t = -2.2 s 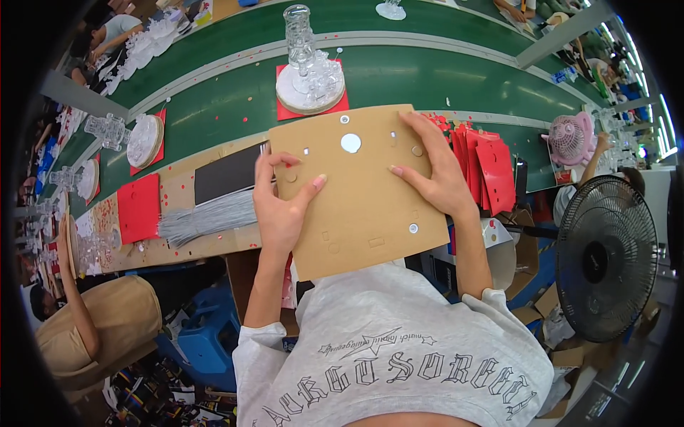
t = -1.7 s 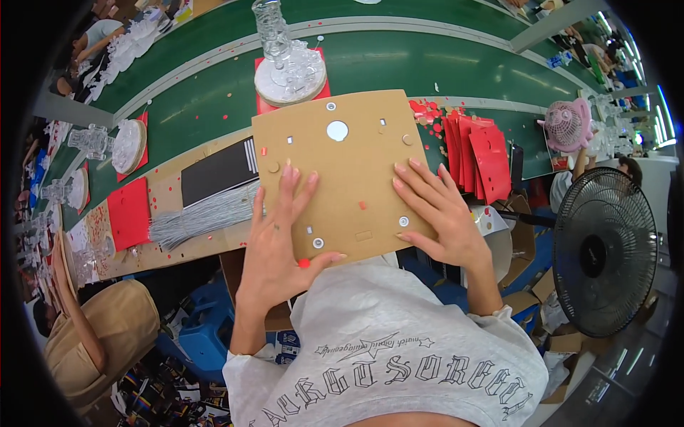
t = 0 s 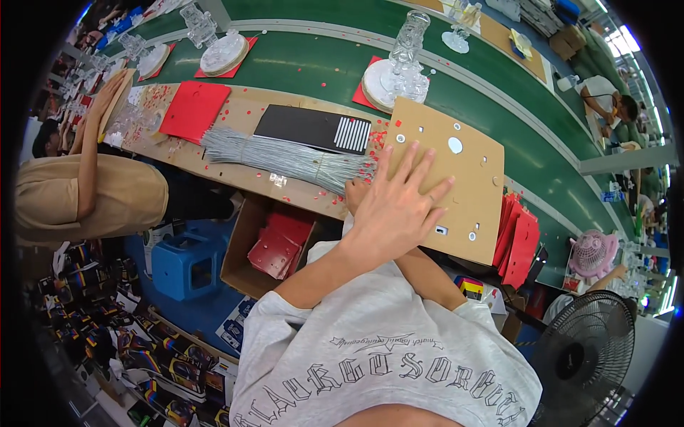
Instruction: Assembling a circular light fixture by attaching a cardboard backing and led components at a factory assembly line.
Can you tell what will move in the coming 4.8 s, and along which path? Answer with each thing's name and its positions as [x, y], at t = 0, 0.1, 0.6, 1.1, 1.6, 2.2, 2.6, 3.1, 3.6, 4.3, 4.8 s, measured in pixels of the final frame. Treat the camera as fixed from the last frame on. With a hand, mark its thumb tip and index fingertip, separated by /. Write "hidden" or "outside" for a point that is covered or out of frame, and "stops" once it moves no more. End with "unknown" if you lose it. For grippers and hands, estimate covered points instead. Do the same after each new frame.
brown cardboard backing sheet with holes: [445, 184] [440, 184] [439, 183] [443, 187] [447, 186] [447, 184] [449, 182] [450, 185] [453, 189] [454, 188] [462, 198]
thin silver wire tie: hidden hidden hidden hidden [537, 263] [540, 263] [549, 259] [544, 264] [537, 268] [509, 225] [499, 229]
left hand: [439, 210]/[446, 176] [442, 218]/[453, 188] [424, 260]/[451, 195] [432, 256]/[467, 220] [438, 258]/[473, 228] [438, 252]/[473, 228] [442, 252]/[471, 224] [439, 251]/[471, 229] [441, 256]/[474, 216] [462, 232]/[465, 224] [447, 218]/[449, 212]
right hand: [355, 236]/[355, 222] [355, 224]/[356, 210] [483, 267]/[476, 264] [537, 226]/[532, 216] [493, 246]/[481, 231] [491, 255]/[484, 225] [490, 253]/[487, 221] [490, 256]/[487, 227] [489, 255]/[490, 235] [463, 262]/[487, 226] [485, 265]/[506, 223]

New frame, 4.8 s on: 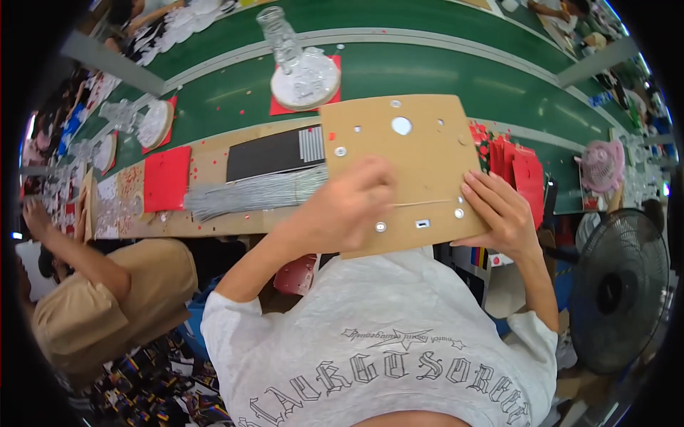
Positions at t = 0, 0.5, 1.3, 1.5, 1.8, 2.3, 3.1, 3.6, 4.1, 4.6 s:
brown cardboard backing sheet with holes: [403, 174] [399, 170] [390, 165] [392, 167] [389, 167] [391, 172] [389, 174] [388, 177] [390, 169] [390, 167]
thin silver wire tie: [449, 201] [477, 186] [470, 183] [474, 187] [460, 183] [473, 186] [462, 194] [461, 198] [456, 194] [457, 185]
left hand: [378, 210]/[375, 205] [347, 204]/[316, 158] [365, 218]/[322, 157] [365, 218]/[324, 159] [363, 220]/[322, 160] [362, 224]/[322, 164] [356, 229]/[315, 167] [354, 230]/[313, 168] [357, 225]/[319, 165] [371, 225]/[354, 182]
right hand: [458, 238]/[465, 185] [406, 210]/[383, 199] [432, 230]/[392, 209] [425, 234]/[385, 211] [417, 232]/[381, 205] [424, 233]/[395, 206] [411, 232]/[386, 213] [406, 235]/[385, 216] [409, 238]/[381, 215] [406, 225]/[390, 210]

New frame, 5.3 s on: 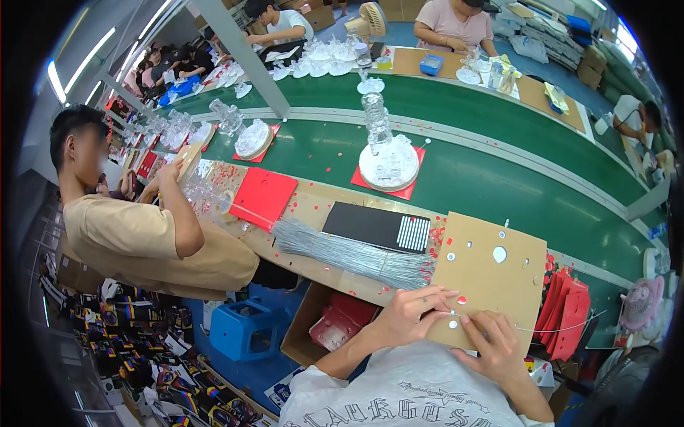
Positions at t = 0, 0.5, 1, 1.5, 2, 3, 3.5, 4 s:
brown cardboard backing sheet with holes: [491, 286] [480, 288] [484, 302] [487, 307] [484, 310] [485, 308] stops
thin silver wire tie: [524, 330] [518, 329] [503, 344] [540, 351] [532, 358] [538, 356] stops
left hand: [446, 313]/[446, 311] [430, 304]/[432, 302] [441, 292]/[462, 269] [487, 323]/[517, 291] [490, 319]/[517, 286] [493, 318]/[519, 291] stops
right hand: [458, 348]/[466, 318] [449, 355]/[446, 318] [566, 343]/[563, 332] [589, 282]/[588, 272] [537, 310]/[531, 296] [536, 313]/[535, 294] stops

